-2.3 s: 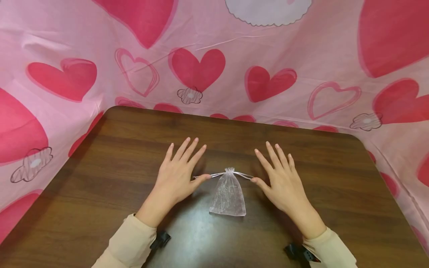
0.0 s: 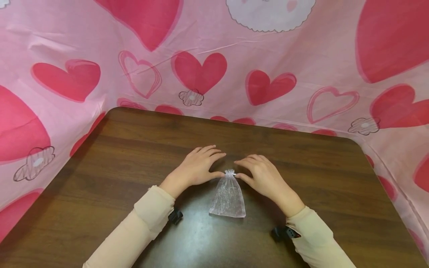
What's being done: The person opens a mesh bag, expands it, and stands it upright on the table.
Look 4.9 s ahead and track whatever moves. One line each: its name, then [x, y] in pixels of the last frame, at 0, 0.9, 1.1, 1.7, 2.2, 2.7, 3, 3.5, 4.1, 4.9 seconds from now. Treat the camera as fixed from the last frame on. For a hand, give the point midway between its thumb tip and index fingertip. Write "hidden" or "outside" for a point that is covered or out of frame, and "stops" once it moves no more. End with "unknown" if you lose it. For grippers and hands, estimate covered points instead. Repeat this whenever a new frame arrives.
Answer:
left hand: [225, 166] [225, 180] [227, 180] [228, 178] [229, 175] [231, 172] [230, 173] [228, 175] [226, 176] [224, 175]
right hand: [236, 171] [233, 180] [233, 180] [235, 179] [237, 177] [239, 176] [240, 177] stops

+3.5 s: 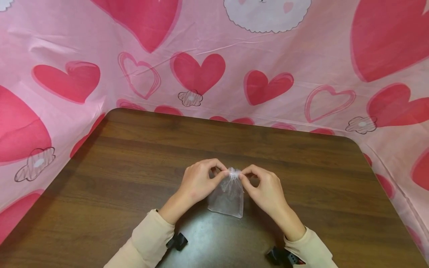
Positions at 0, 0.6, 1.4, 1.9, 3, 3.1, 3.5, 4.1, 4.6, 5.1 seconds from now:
left hand: [228, 174] [225, 175] [223, 174] [223, 173] [219, 171] [219, 171] unknown
right hand: [241, 178] [240, 178] [242, 176] [243, 177] [245, 176] [245, 176] [247, 175] [250, 176] [250, 180] [249, 181]

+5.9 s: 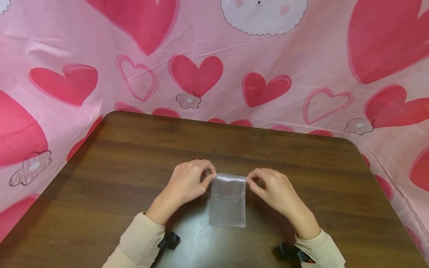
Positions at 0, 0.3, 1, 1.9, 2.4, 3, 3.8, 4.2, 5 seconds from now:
sheer pale pink mesh drawstring bag: [228, 200] [225, 192] [226, 179] [230, 174] [232, 175] [236, 169] [238, 168] [237, 166] [232, 167]
left hand: [215, 177] [219, 179] [216, 172] [220, 173] [216, 173] [219, 174] [223, 177] [220, 175] [213, 167]
right hand: [249, 183] [250, 180] [244, 182] [243, 178] [245, 175] [245, 174] [246, 173] [247, 174] [250, 172]

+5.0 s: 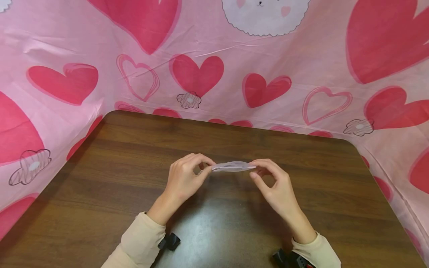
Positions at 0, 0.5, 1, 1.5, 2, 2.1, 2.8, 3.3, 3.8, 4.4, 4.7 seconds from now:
sheer pale pink mesh drawstring bag: [233, 167] [231, 178] [231, 183] [230, 184] [232, 191] [232, 190] [231, 191] [232, 186] [236, 190] [236, 194] [238, 198]
left hand: [213, 167] [217, 171] [220, 172] [220, 174] [225, 180] [226, 180] [228, 180] [227, 179] [230, 180] [232, 184] [234, 186]
right hand: [250, 172] [250, 175] [246, 177] [244, 180] [243, 185] [242, 184] [242, 181] stops

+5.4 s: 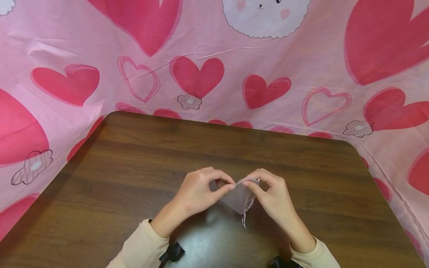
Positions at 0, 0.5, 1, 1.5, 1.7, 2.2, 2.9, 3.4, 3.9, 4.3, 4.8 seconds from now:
sheer pale pink mesh drawstring bag: [238, 197] [237, 196] [237, 189] [237, 185] [237, 182] [230, 173] [231, 179] [232, 183] [232, 183] [231, 182] [230, 178]
right hand: [243, 185] [242, 183] [243, 181] [246, 179] [250, 175] [241, 181] [241, 181] [239, 180] [238, 184] [240, 184] [240, 179]

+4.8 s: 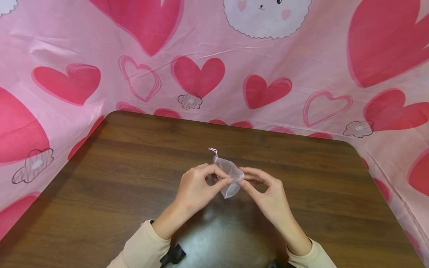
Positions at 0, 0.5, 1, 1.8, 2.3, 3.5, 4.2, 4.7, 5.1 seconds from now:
sheer pale pink mesh drawstring bag: [230, 178] [232, 182] [234, 182] [234, 181] [235, 185] [232, 185] [235, 185] [233, 179] [236, 180]
left hand: [229, 182] [232, 181] [228, 177] [227, 179] [230, 175] [229, 179] [232, 181] [223, 175] [229, 174]

